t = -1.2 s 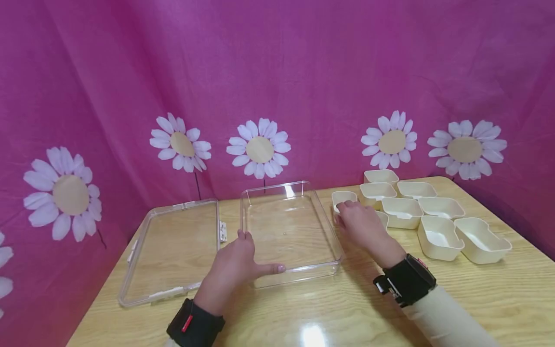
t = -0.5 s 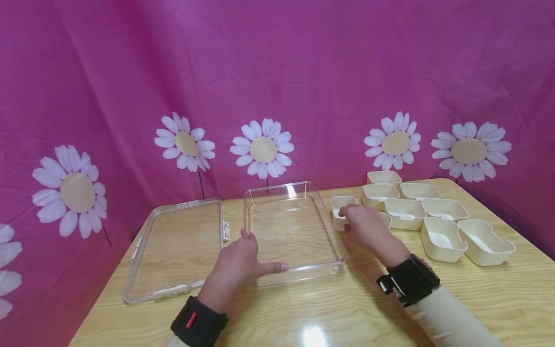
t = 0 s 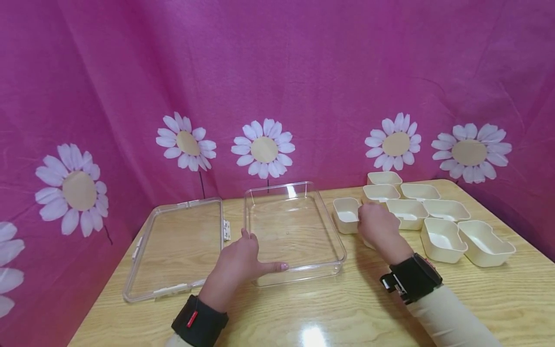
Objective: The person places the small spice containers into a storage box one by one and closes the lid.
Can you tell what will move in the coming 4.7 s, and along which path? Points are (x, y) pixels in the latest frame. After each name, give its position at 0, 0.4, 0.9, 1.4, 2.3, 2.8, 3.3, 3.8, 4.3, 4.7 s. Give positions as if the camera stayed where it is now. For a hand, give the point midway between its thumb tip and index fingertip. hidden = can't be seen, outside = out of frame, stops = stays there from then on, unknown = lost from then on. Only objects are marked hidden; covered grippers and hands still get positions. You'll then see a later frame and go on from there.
small cream square container: (347, 215) (348, 216) (345, 215) (342, 205) (289, 191) (266, 202) (263, 213) (259, 210) stops
right hand: (363, 221) (360, 223) (356, 221) (353, 213) (304, 199) (282, 206) (275, 217) (275, 213) stops

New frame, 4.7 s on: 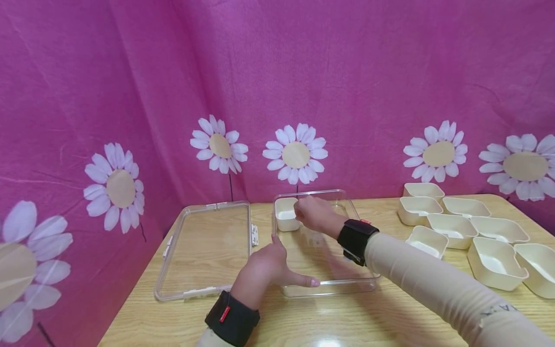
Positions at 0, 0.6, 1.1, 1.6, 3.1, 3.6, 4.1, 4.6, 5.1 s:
small cream square container: (420, 209) (420, 209) (420, 209) (420, 209) (421, 206) (404, 208) (377, 217) stops
right hand: (303, 217) (303, 214) (303, 214) (310, 204) (402, 215) (389, 214) (387, 223) stops

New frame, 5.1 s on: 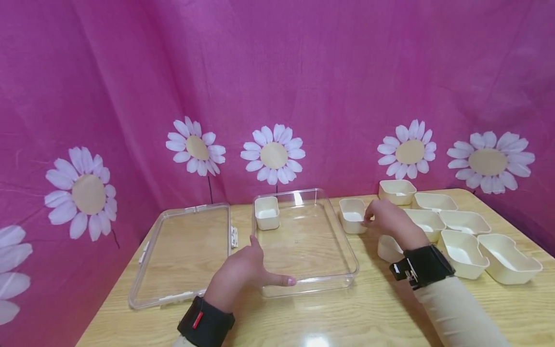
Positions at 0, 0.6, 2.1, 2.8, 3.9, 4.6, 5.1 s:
small cream square container: (353, 215) (352, 214) (352, 194) (314, 208) (280, 245) (274, 248) (271, 243)
right hand: (363, 223) (365, 221) (361, 203) (329, 217) (299, 250) (294, 257) (288, 256)

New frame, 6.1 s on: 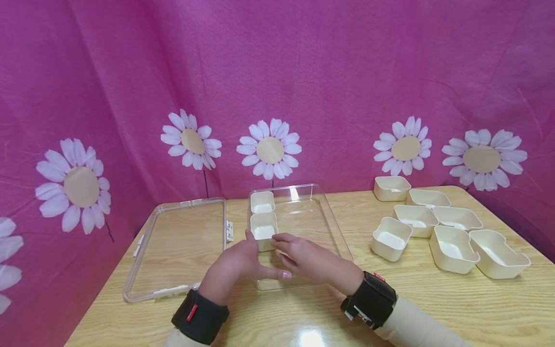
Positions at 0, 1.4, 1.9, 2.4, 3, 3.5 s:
small cream square container: (391, 238) (391, 238) (388, 241) (370, 233) (350, 224) (349, 221)
right hand: (279, 246) (352, 229) (368, 232) unknown

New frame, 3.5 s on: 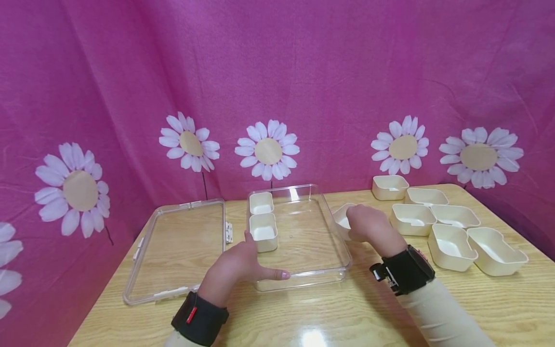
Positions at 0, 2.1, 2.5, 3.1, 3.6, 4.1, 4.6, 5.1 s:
small cream square container: (346, 221) (360, 221) (361, 221) (361, 222) (356, 199) (319, 216) (305, 243) (303, 246)
left hand: (271, 247) (279, 262) (279, 260) (279, 265) (279, 260) stops
right hand: (355, 228) (365, 225) (363, 225) (362, 223) (359, 209) (328, 229) (314, 250) (321, 253)

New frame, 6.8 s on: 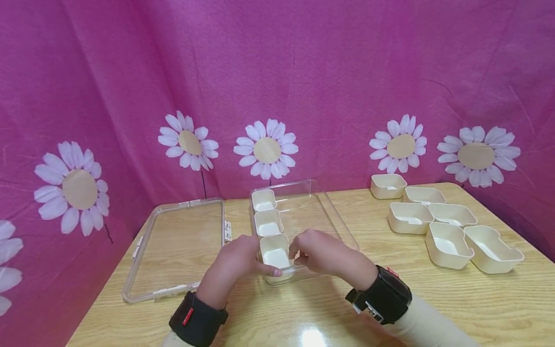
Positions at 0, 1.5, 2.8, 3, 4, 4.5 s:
small cream square container: (276, 256) (264, 265) stops
cream rectangular container: (410, 218) (410, 218) (410, 218) (410, 218) (401, 223) (398, 225)
left hand: (278, 258) (266, 270) stops
right hand: (299, 257) (285, 272) (364, 194) (380, 194) unknown

